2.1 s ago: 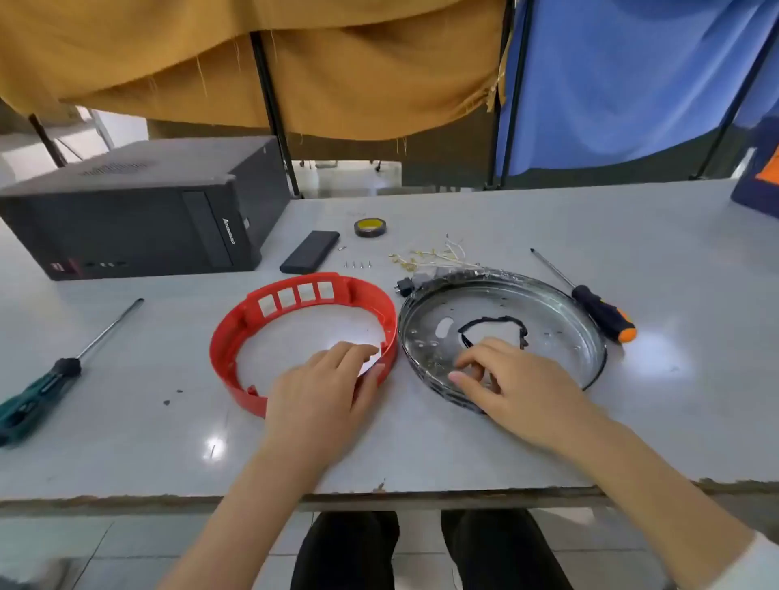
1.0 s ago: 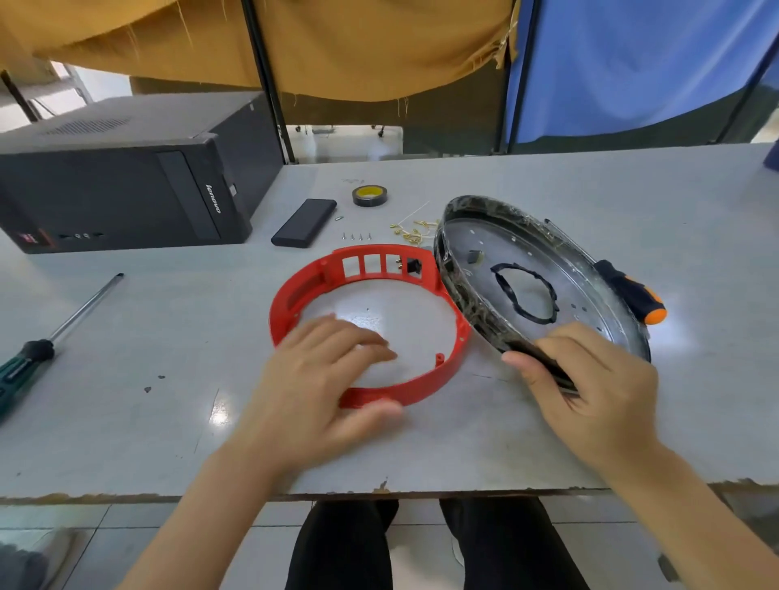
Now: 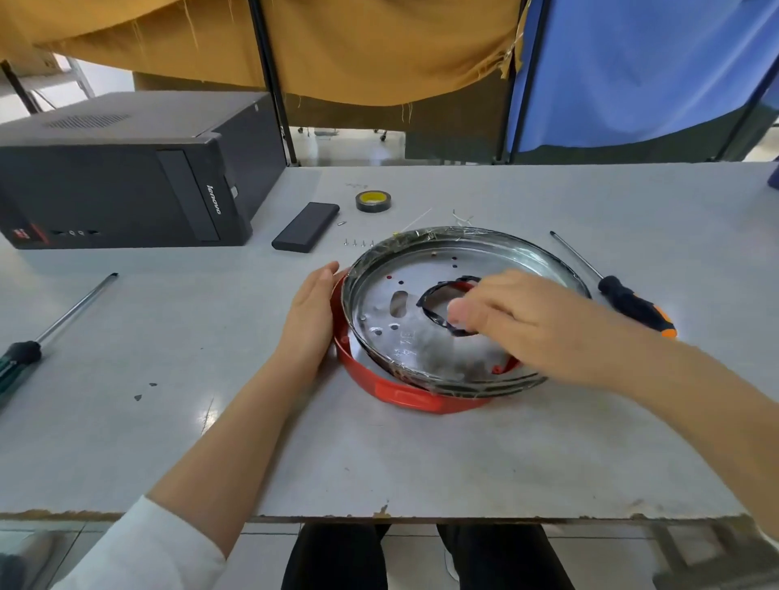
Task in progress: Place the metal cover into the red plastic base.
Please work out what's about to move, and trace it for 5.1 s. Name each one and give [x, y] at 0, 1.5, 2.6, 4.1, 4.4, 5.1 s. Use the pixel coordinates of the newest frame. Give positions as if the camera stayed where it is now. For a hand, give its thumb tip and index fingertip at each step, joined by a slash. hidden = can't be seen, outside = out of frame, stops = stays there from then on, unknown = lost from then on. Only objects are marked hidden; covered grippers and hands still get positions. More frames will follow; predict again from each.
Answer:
red plastic ring base: [426, 347] [438, 370] [435, 371] stops
round perforated metal cover: [463, 310] [467, 319] [456, 299] [449, 319] [443, 312] [452, 323]
left hand: [330, 270]/[343, 266] [346, 272]/[377, 296] [335, 254]/[372, 282] [334, 311]/[357, 309] [306, 261]/[349, 282] [318, 241]/[386, 269]
right hand: [449, 300]/[457, 330] [401, 338]/[447, 337] [412, 324]/[439, 327] [406, 348]/[446, 343] [404, 341]/[437, 337] [424, 349]/[444, 351]

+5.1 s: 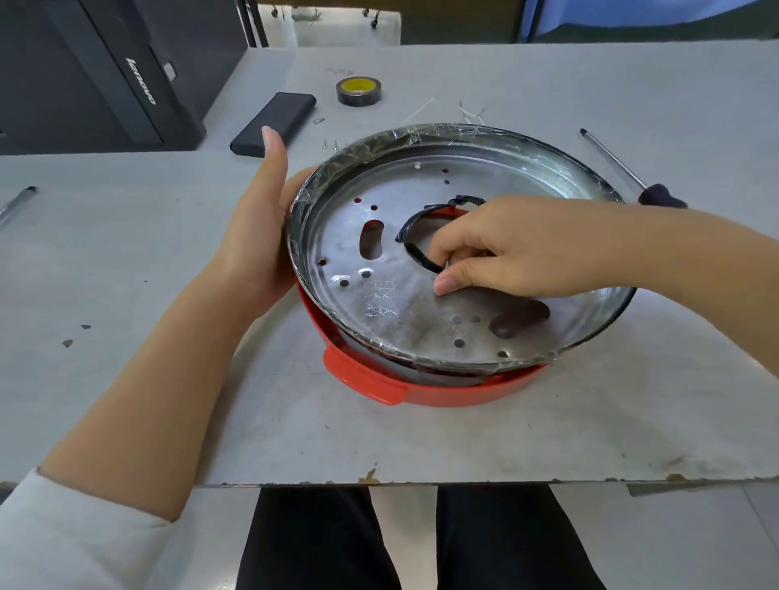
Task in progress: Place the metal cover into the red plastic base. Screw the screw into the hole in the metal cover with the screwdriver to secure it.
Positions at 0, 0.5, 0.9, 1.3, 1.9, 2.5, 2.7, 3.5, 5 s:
red plastic ring base: [428, 310] [428, 327] [428, 328] [440, 326] [455, 294] [457, 309] [456, 310] [456, 308] [461, 317]
round perforated metal cover: [460, 247] [455, 265] [463, 266] [476, 263] [499, 204] [493, 243] [494, 255] [489, 252] [486, 279]
left hand: [276, 133]/[373, 176] [289, 135]/[372, 179] [289, 155]/[342, 183] [316, 156]/[363, 173] [293, 176]/[350, 185] [311, 172]/[387, 203] [324, 176]/[393, 209] [328, 182]/[381, 201] [323, 144]/[323, 130]
right hand: [422, 281]/[448, 284] [410, 297]/[442, 296] [432, 365]/[466, 312] [427, 354]/[480, 299] [437, 277]/[502, 243] [430, 333]/[493, 283] [432, 335]/[489, 289] [419, 323]/[482, 286] [434, 204]/[456, 217]

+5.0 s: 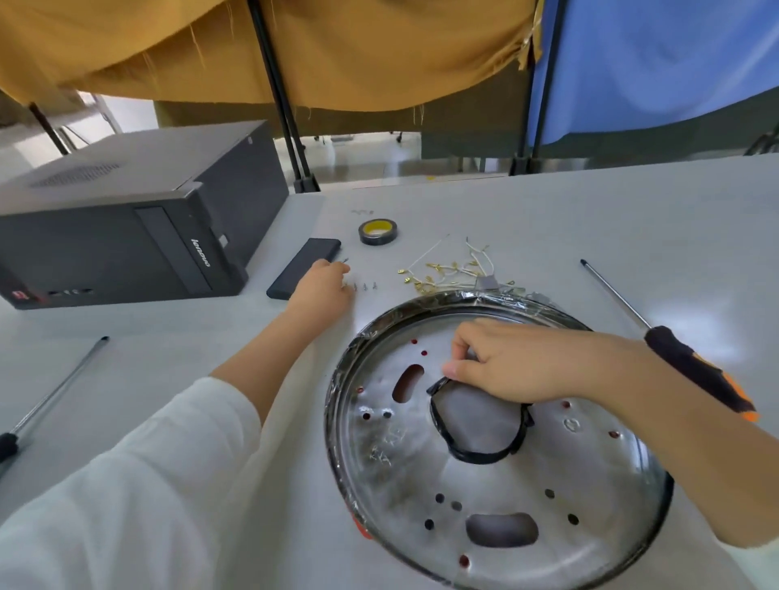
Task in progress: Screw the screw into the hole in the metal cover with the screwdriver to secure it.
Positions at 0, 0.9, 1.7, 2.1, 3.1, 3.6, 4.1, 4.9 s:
small silver screw: [347, 286] hidden [452, 433] [455, 459] [464, 543] [466, 566] hidden hidden
left hand: [344, 285]/[344, 270] [397, 359]/[394, 365] [353, 377]/[364, 342] [355, 381]/[382, 352] [353, 425]/[377, 359] [352, 429]/[378, 358] [345, 421]/[376, 357] [344, 422]/[375, 354]
right hand: [437, 362]/[461, 367] [395, 372]/[393, 354] [449, 407]/[451, 425] [449, 421]/[464, 435] [456, 534]/[456, 531] [453, 557]/[458, 558] [449, 573]/[461, 563] [430, 565]/[455, 551]

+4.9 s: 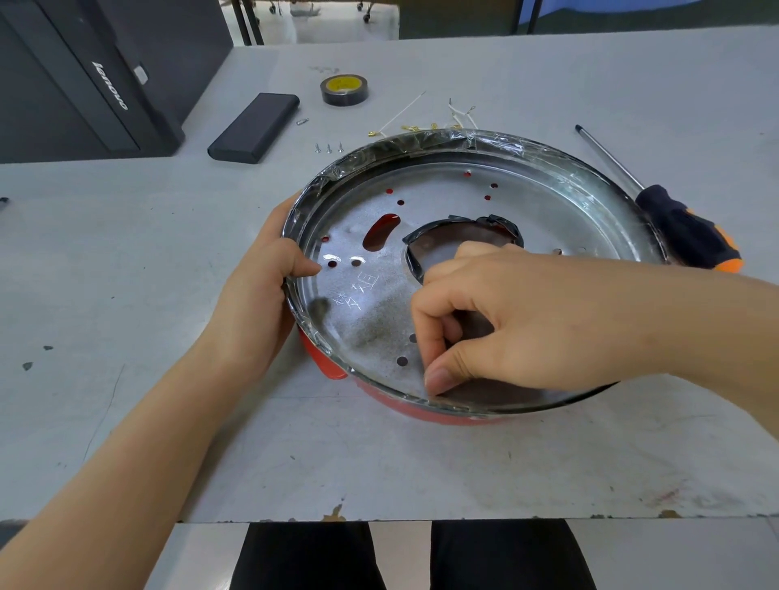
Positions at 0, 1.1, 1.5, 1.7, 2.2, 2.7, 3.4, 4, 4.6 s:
navy and orange screwdriver: [660, 204] [660, 204] [660, 204] [660, 204] [660, 204] [660, 204] [660, 204] [674, 190] [648, 185]
left hand: [305, 276]/[339, 200] [315, 267]/[339, 197] [314, 267]/[340, 198] [313, 268]/[340, 195] [314, 269]/[340, 197] [313, 264]/[340, 198] [303, 214]/[336, 185] [299, 200]/[369, 195] [297, 201]/[366, 205]
right hand: [398, 394]/[427, 380] [425, 390]/[419, 378] [420, 389]/[426, 382] [416, 384]/[427, 379] [421, 394]/[433, 385] [419, 389]/[427, 383] [438, 278]/[440, 288] [661, 195]/[635, 168] [638, 205]/[665, 180]

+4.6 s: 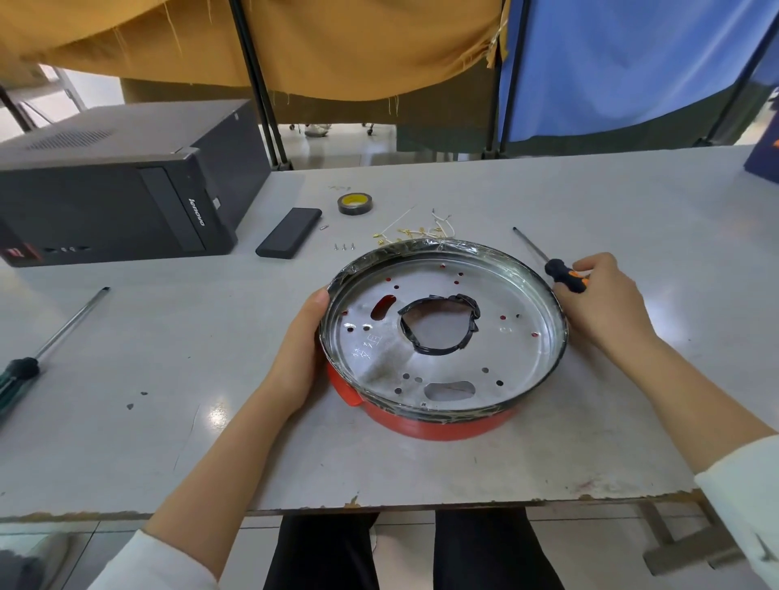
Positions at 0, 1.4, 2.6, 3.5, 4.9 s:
small silver screw: [424, 405] [424, 405] [424, 405] [424, 405] [353, 355]
navy and orange screwdriver: [561, 273] [484, 166] [488, 177] [410, 180] [429, 188]
left hand: [328, 289]/[372, 289] [321, 320]/[302, 301] [335, 289]/[355, 292] [337, 298]/[353, 271] [357, 340]/[351, 346]
right hand: [559, 285]/[577, 268] [512, 113]/[514, 130] [507, 97]/[522, 109] [403, 104]/[428, 92] [425, 120]/[447, 116]

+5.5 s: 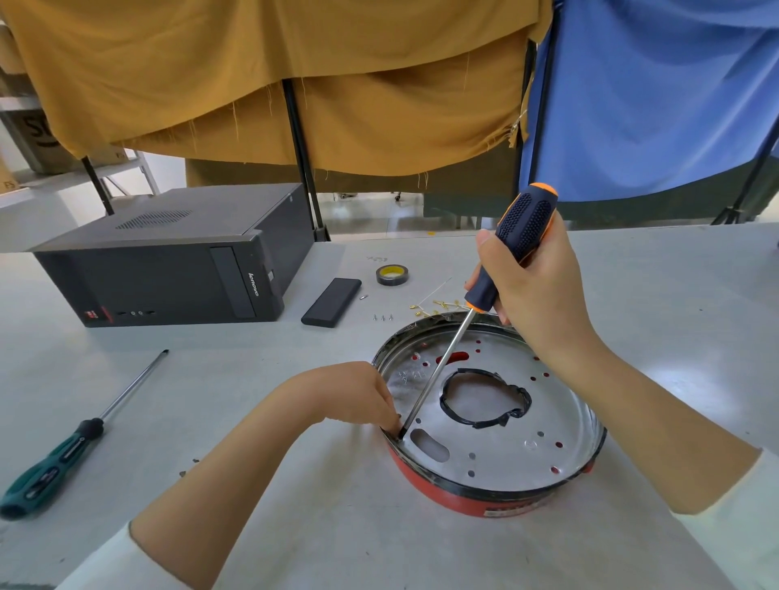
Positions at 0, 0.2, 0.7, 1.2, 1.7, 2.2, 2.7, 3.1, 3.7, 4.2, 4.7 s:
navy and orange screwdriver: [483, 290] [483, 288] [481, 284] [484, 286] [499, 286] [491, 288] [490, 288] [480, 288] [449, 286] [422, 285] [422, 291]
left hand: [403, 422]/[394, 424] [402, 421]/[391, 426] [401, 421]/[389, 423] [401, 419]/[385, 421] [404, 420]/[386, 419] [403, 420]/[386, 420] [401, 420]/[386, 421] [398, 418]/[385, 420] [396, 421]/[380, 425] [379, 361]/[373, 347] [388, 364]/[400, 357]
right hand: [478, 229]/[501, 230] [478, 229]/[506, 226] [479, 234]/[499, 222] [482, 234]/[507, 226] [503, 234]/[523, 225] [494, 235]/[515, 225] [493, 238]/[514, 225] [479, 243]/[493, 222] [433, 237]/[450, 224] [421, 266]/[407, 224] [396, 269]/[402, 212]

